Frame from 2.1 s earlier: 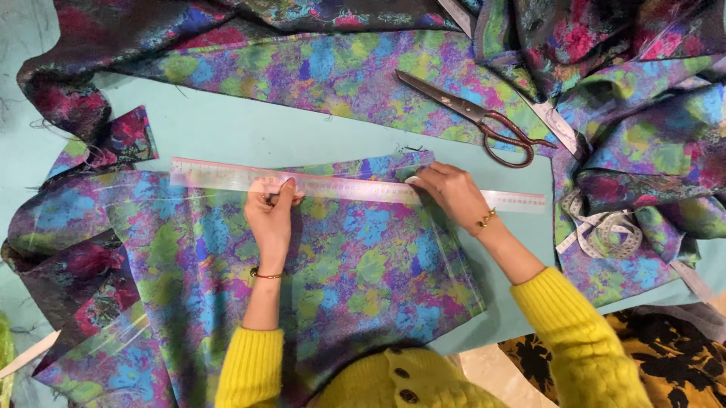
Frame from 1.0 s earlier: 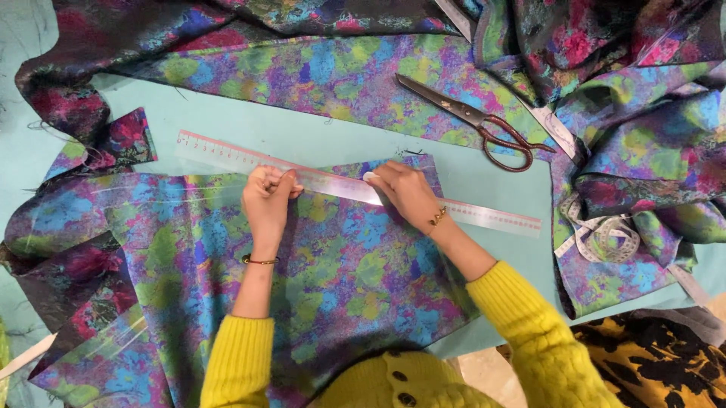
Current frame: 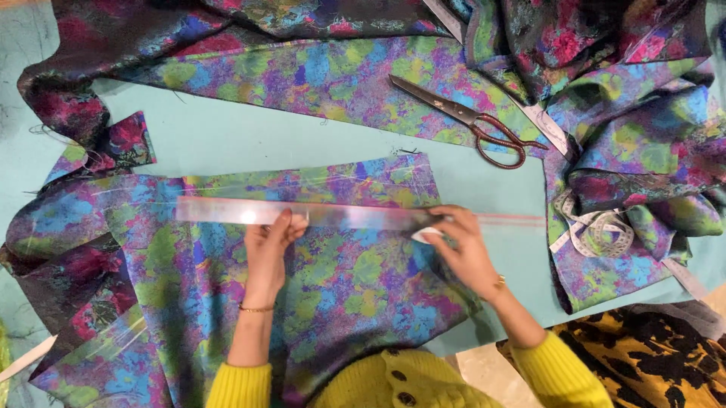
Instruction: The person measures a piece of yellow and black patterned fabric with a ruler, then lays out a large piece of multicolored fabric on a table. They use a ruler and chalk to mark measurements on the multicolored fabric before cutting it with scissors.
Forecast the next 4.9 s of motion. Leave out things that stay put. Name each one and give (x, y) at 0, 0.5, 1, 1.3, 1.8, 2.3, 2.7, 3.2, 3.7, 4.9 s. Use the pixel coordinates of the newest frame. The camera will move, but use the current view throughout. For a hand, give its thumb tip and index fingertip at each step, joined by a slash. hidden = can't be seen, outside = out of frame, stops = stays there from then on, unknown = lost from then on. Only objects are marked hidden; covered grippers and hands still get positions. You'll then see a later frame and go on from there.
clear plastic ruler: (361, 216) (429, 251) (508, 227) (507, 211) (498, 206) (512, 202) (513, 198) (513, 198) (514, 220) (592, 192)
white tailor's chalk: (427, 235) (452, 259) (523, 228) (530, 188) (522, 182) stops
left hand: (289, 216)/(285, 213) (353, 244)/(349, 243) (341, 204)/(341, 206) (353, 198)/(353, 201) (349, 190)/(344, 185) (349, 187)/(343, 185) (348, 189)/(344, 187) (347, 190)/(342, 187) (336, 198)/(333, 187) (447, 327)/(439, 301)
right hand: (426, 234)/(428, 235) (446, 257)/(448, 264) (524, 226)/(519, 237) (533, 182)/(528, 191) (485, 220)/(468, 203) (493, 208)/(467, 196) (492, 201)/(469, 195) (489, 199)/(466, 195) (491, 221)/(463, 208) (537, 189)/(531, 162)

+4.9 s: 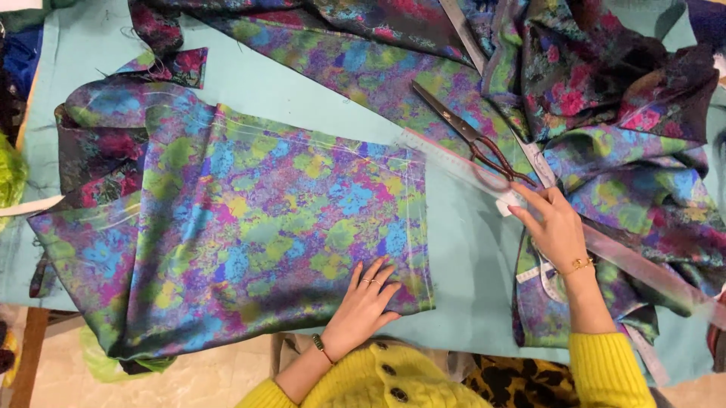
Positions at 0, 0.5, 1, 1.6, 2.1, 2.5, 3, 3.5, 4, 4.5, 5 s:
clear plastic ruler: (561, 222) (547, 197) (521, 189) (518, 188) (520, 183) (516, 182) (513, 182) (512, 181) (514, 181) (514, 181) (537, 175)
left hand: (398, 314)/(398, 287) (400, 290)/(399, 269) stops
right hand: (514, 209)/(514, 184) (496, 193)/(491, 169) (474, 193)/(467, 170) (469, 190)/(460, 169) (465, 188)/(456, 168) (463, 187)/(455, 168) (461, 187)/(453, 168) (462, 187)/(454, 167) (463, 186)/(454, 166) (462, 187)/(454, 168) (491, 172)/(492, 149)

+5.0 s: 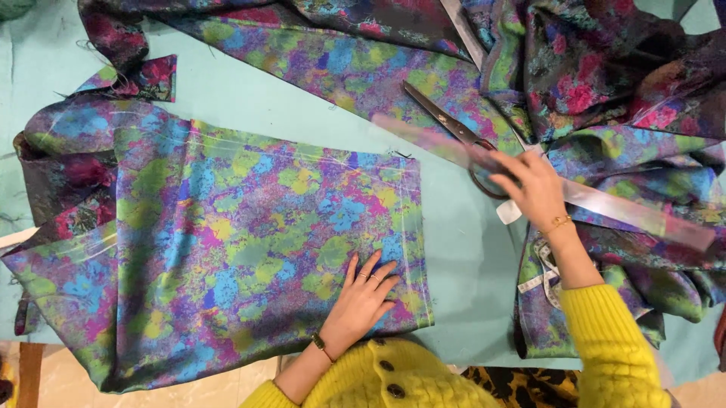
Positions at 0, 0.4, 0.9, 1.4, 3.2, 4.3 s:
clear plastic ruler: (542, 181) (583, 192) (587, 184) stops
chalk-marked multicolored fabric panel: (216, 245) (216, 245) (216, 245) (236, 232) outside outside
left hand: (395, 302)/(397, 280) (395, 326)/(397, 288) (352, 344)/(355, 316) (306, 344)/(324, 307) outside (460, 381)/(466, 372)
right hand: (492, 179)/(493, 153) (553, 173)/(561, 152) (425, 303)/(424, 279) (411, 314)/(400, 306) unknown

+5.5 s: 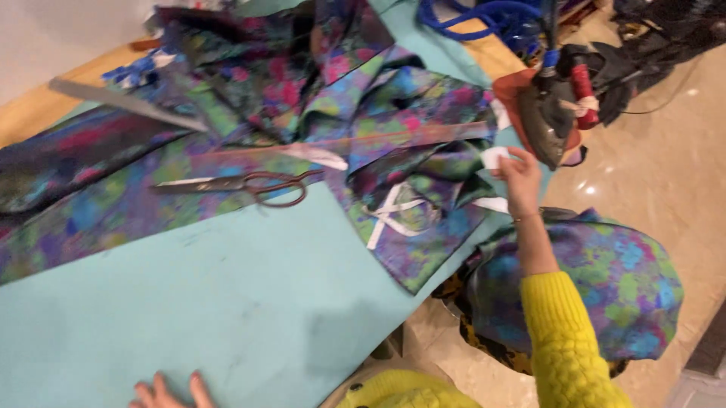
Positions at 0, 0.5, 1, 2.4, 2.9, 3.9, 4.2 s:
clear plastic ruler: (346, 146) (346, 146) (346, 146) (484, 97) (480, 103) (444, 164) hidden
white tailor's chalk: (495, 159) (569, 148) (558, 146) (569, 146) (569, 146) hidden hidden
white measuring tape: (399, 213) (399, 213) (399, 213) (399, 213) (399, 213) (273, 356) outside
right hand: (501, 156)/(508, 149) (574, 148)/(586, 146) (563, 144)/(564, 140) (510, 153)/(518, 136) (500, 144)/(505, 128) (276, 371)/(277, 372) outside

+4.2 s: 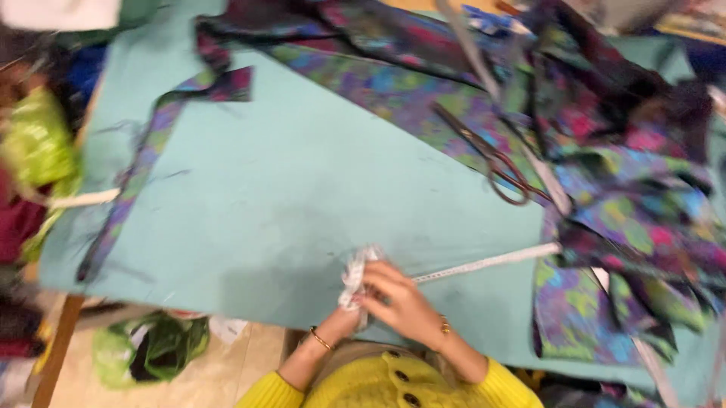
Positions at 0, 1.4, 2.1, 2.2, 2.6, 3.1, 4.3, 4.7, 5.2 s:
white measuring tape: (361, 278) (323, 223) stops
large tailor's scissors: (485, 151) (499, 160) (349, 212) (346, 213) (324, 215) (320, 197) (290, 200) (286, 224) (299, 246)
large multicolored fabric: (550, 130) (519, 119) (463, 99) (460, 101) (451, 99) (454, 96) (537, 142) stops
narrow multicolored fabric scrap: (204, 85) (195, 113) (233, 253) (222, 253) (179, 255) (193, 266) (101, 317) (103, 277) (92, 338)
left hand: (341, 274)/(334, 250) (196, 122)/(190, 127) (238, 271)/(247, 278) (219, 273)/(233, 268) (165, 280)/(179, 278) (175, 296)/(189, 280) (47, 363)/(47, 365) (128, 257)/(98, 263) (106, 333)/(84, 337)
right hand: (357, 298)/(350, 283) (523, 201)/(526, 172) (370, 216)/(349, 222) (363, 211)/(365, 237) (338, 204)/(339, 243) (319, 185)/(317, 201) (293, 182)/(281, 214) (284, 219)/(278, 231) (303, 245)/(305, 264)

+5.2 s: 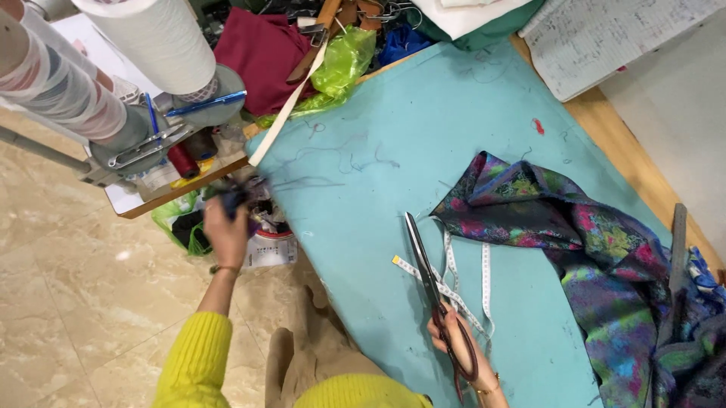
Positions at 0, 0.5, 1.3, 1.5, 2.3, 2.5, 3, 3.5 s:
white measuring tape: (451, 289) (451, 289) (451, 289) (451, 289) (461, 289) (453, 286) (459, 296) (429, 273)
large tailor's scissors: (434, 297) (419, 309) (467, 373) outside outside outside outside hidden
narrow multicolored fabric scrap: (233, 201) (232, 267) hidden hidden hidden hidden hidden hidden
left hand: (240, 206)/(229, 195) (238, 256)/(226, 256) (269, 215)/(257, 206) (381, 258)/(383, 244) (465, 340)/(472, 312) (459, 331)/(461, 306) (459, 327)/(471, 321) (420, 272)/(433, 247)
right hand: (446, 304)/(419, 310) (433, 317)/(408, 327) outside/(448, 378) outside/(498, 406) outside outside outside outside

